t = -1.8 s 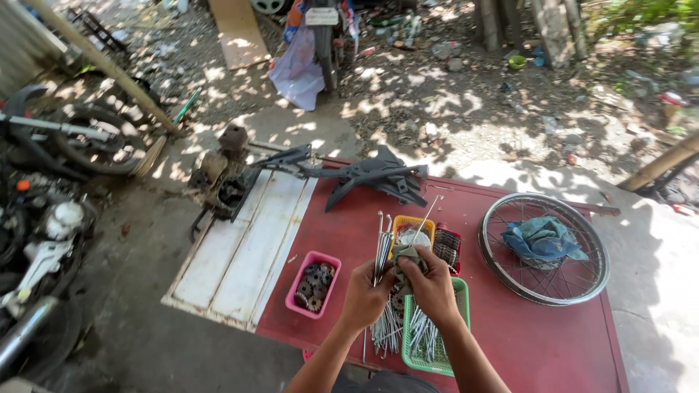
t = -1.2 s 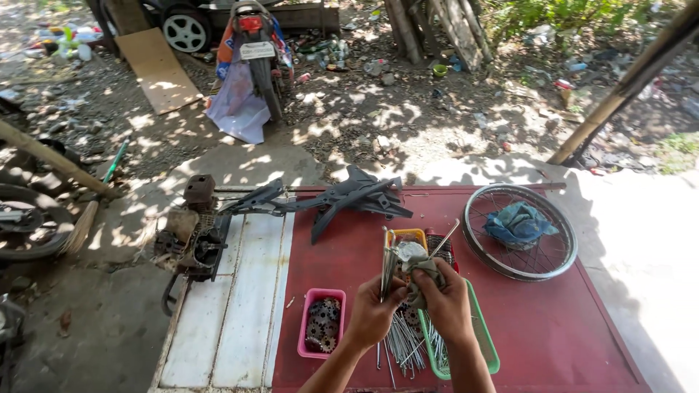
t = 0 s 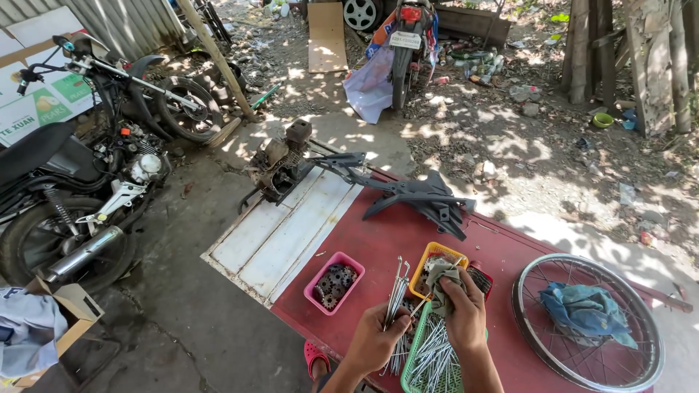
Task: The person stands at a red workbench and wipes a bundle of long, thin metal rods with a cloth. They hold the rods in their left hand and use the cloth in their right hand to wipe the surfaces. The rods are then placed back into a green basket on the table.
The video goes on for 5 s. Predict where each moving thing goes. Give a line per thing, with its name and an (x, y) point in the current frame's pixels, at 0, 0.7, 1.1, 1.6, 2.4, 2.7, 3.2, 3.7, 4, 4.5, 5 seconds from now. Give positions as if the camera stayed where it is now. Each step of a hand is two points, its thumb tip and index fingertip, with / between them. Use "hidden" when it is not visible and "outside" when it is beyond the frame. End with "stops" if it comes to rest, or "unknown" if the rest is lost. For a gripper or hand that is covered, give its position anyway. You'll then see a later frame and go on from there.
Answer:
grey-green cloth rag: (442, 284) (453, 299) (427, 308) (472, 302) (465, 287) (476, 279) (453, 282) (456, 286) (496, 285) (478, 279) (468, 298)
bundle of thin metal spokes: (394, 301) (402, 291) (403, 282) (416, 294) (429, 273) (423, 274) (404, 266) (419, 265) (438, 275) (424, 268) (423, 276)
left hand: (410, 321)/(411, 328) (406, 316)/(408, 321) (414, 320)/(413, 312) (424, 319)/(427, 323) (448, 297)/(449, 299) (432, 296)/(436, 302) (416, 300)/(416, 295) (441, 299)/(439, 293) (452, 300)/(456, 303) (449, 301)/(448, 292) (434, 308)/(438, 307)
right hand: (448, 283)/(439, 265) (455, 297)/(451, 283) (426, 306)/(425, 296) (474, 299)/(468, 286) (457, 281)/(456, 286) (476, 273)/(472, 277) (458, 273)/(452, 271) (453, 278)/(451, 278) (499, 274)/(496, 277) (482, 273)/(479, 274) (464, 287)/(457, 291)

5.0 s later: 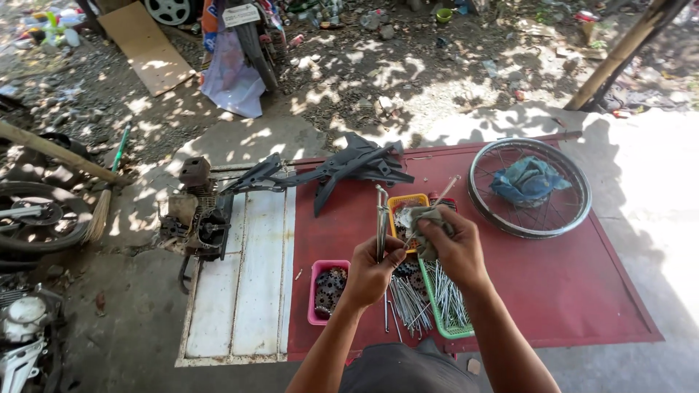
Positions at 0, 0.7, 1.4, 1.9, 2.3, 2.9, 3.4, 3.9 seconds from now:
grey-green cloth rag: (427, 227) (401, 241) (437, 209) (425, 235) (409, 245) (425, 260) (450, 245) (414, 273)
bundle of thin metal spokes: (381, 233) (363, 227) (395, 241) (381, 248) (360, 261) (386, 271) (408, 286) (374, 280)
left hand: (407, 252)/(409, 249) (397, 249)/(394, 245) (421, 252)/(423, 254) (403, 264)/(406, 265) (377, 277)/(382, 281) (415, 288)/(413, 288) (429, 296)/(436, 302) (410, 300)/(405, 299)
right hand: (419, 221)/(416, 227) (391, 239)/(392, 241) (432, 210)/(422, 203) (414, 229)/(415, 232) (414, 233)/(405, 240) (419, 254)/(414, 258) (450, 236)/(448, 238) (406, 267)/(405, 274)

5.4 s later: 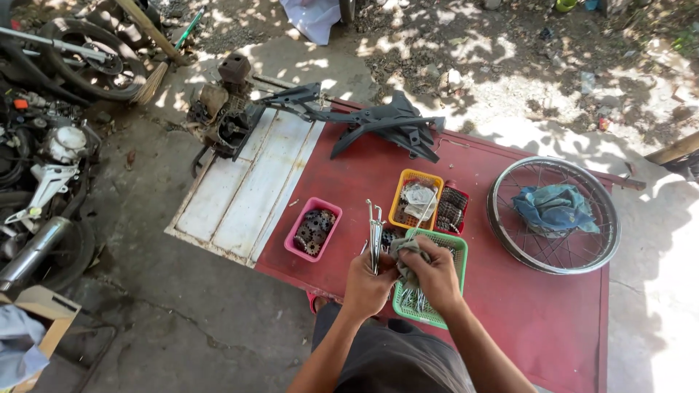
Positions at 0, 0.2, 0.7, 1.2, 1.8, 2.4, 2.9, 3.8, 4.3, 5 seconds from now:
grey-green cloth rag: (406, 257) (434, 242) (404, 242) (418, 240) (420, 280) (463, 276) (421, 240) (399, 239) (423, 250) (468, 243)
bundle of thin metal spokes: (376, 246) (385, 253) (375, 226) (360, 236) (405, 259) (417, 262) (401, 233) (366, 220) (393, 227) (409, 257)
left hand: (400, 272)/(395, 269) (409, 280)/(405, 280) (394, 255)/(391, 254) (372, 276)/(367, 268) (412, 285)/(409, 287) (421, 268)/(430, 279) (402, 243)/(400, 265) (370, 229)/(376, 238) (409, 249)/(410, 247) (418, 278)/(421, 285)
right hand: (405, 253)/(398, 249) (435, 236)/(426, 232) (405, 237)/(398, 235) (425, 234)/(421, 235) (416, 272)/(419, 269) (460, 270)/(455, 277) (419, 229)/(418, 229) (403, 226)/(399, 233) (416, 238)/(417, 247) (469, 230)/(464, 233)

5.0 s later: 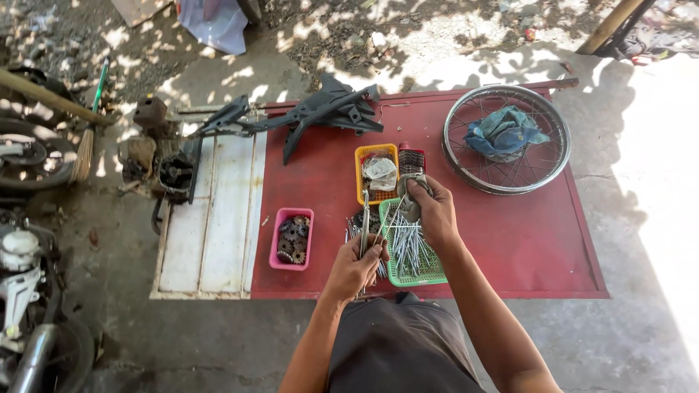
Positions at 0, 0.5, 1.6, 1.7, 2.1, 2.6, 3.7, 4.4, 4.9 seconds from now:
grey-green cloth rag: (412, 194) (339, 227) (405, 198) (396, 210) (400, 222) (365, 206) (380, 205) (398, 205) (343, 221)
bundle of thin metal spokes: (365, 227) (310, 214) (348, 209) (347, 210) (356, 223) (318, 217) (331, 215) (351, 227) (316, 213)
left hand: (379, 243)/(384, 248) (335, 235)/(331, 232) (374, 227)/(371, 224) (379, 228)/(375, 223) (383, 239)/(383, 237) (340, 241)/(339, 236) (358, 238)/(356, 234) (373, 244)/(374, 243) (340, 233)/(341, 233)
right hand: (409, 182)/(405, 187) (332, 218)/(333, 223) (404, 183)/(401, 182) (395, 195)/(395, 202) (391, 208)/(393, 219) (373, 190)/(365, 199) (381, 189)/(378, 196) (393, 190)/(394, 203) (342, 211)/(333, 218)

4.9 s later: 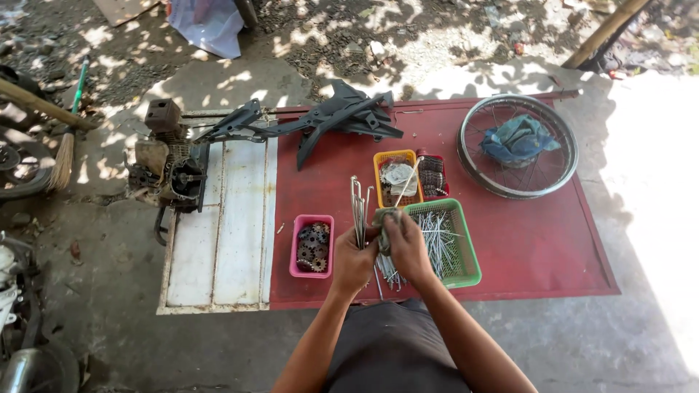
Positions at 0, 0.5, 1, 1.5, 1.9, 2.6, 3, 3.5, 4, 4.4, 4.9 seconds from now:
grey-green cloth rag: (387, 226) (415, 217) (418, 221) (444, 229) (442, 211) (385, 244) (426, 217) (436, 236) (446, 217) (420, 211) (379, 245)
bundle of thin metal spokes: (359, 219) (362, 228) (376, 220) (399, 237) (390, 247) (354, 229) (373, 238) (396, 228) (399, 244) (374, 240) (350, 234)
left hand: (386, 238)/(388, 238) (383, 252)/(382, 254) (409, 245)/(401, 240) (433, 254)/(427, 254) (414, 264)/(415, 266) (381, 257)/(374, 257) (387, 257)/(394, 261) (434, 244)/(430, 244) (424, 262)/(425, 263) (398, 259)/(399, 256) (377, 259)/(376, 258)
right hand: (386, 215)/(375, 224) (418, 206)/(412, 211) (422, 212)/(419, 224) (439, 219)/(443, 227) (442, 196)/(442, 203) (382, 236)/(380, 247) (429, 209)/(426, 212) (427, 228)/(429, 239) (441, 209)/(441, 220) (421, 203)/(419, 208) (374, 237)/(370, 246)

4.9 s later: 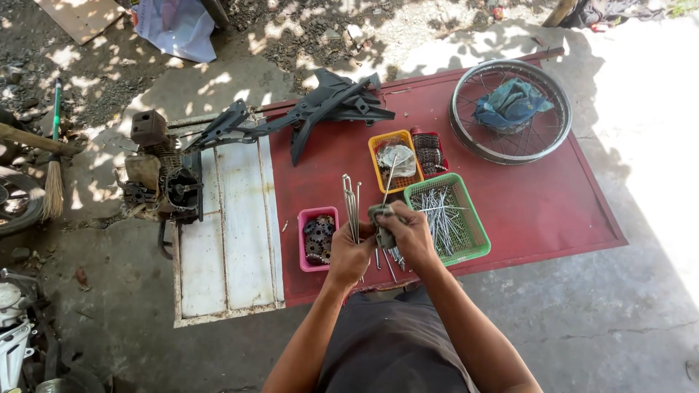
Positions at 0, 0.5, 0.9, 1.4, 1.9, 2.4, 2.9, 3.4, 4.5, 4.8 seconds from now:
grey-green cloth rag: (383, 223) (405, 200) (434, 213) (465, 220) (463, 214) (428, 200) (375, 209) (384, 212) (432, 190) (429, 175)
bundle of thin metal spokes: (353, 216) (371, 217) (399, 220) (432, 206) (430, 212) (415, 204) (354, 220) (357, 229) (411, 203) (401, 207)
left hand: (383, 237)/(382, 236) (400, 238)/(397, 233) (429, 234)/(429, 234) (442, 213)/(455, 223) (435, 216)/(445, 219) (419, 209)/(427, 219) (369, 227)/(372, 236) (379, 247)/(376, 242) (433, 217)/(434, 215) (416, 221)/(419, 222)
right hand: (377, 215)/(374, 225) (404, 191)/(402, 200) (428, 209)/(429, 215) (458, 214)/(454, 216) (458, 214)/(457, 217) (420, 195)/(420, 198) (380, 194)/(373, 204) (384, 205)/(379, 206) (429, 179)/(426, 183) (424, 166)/(420, 169)

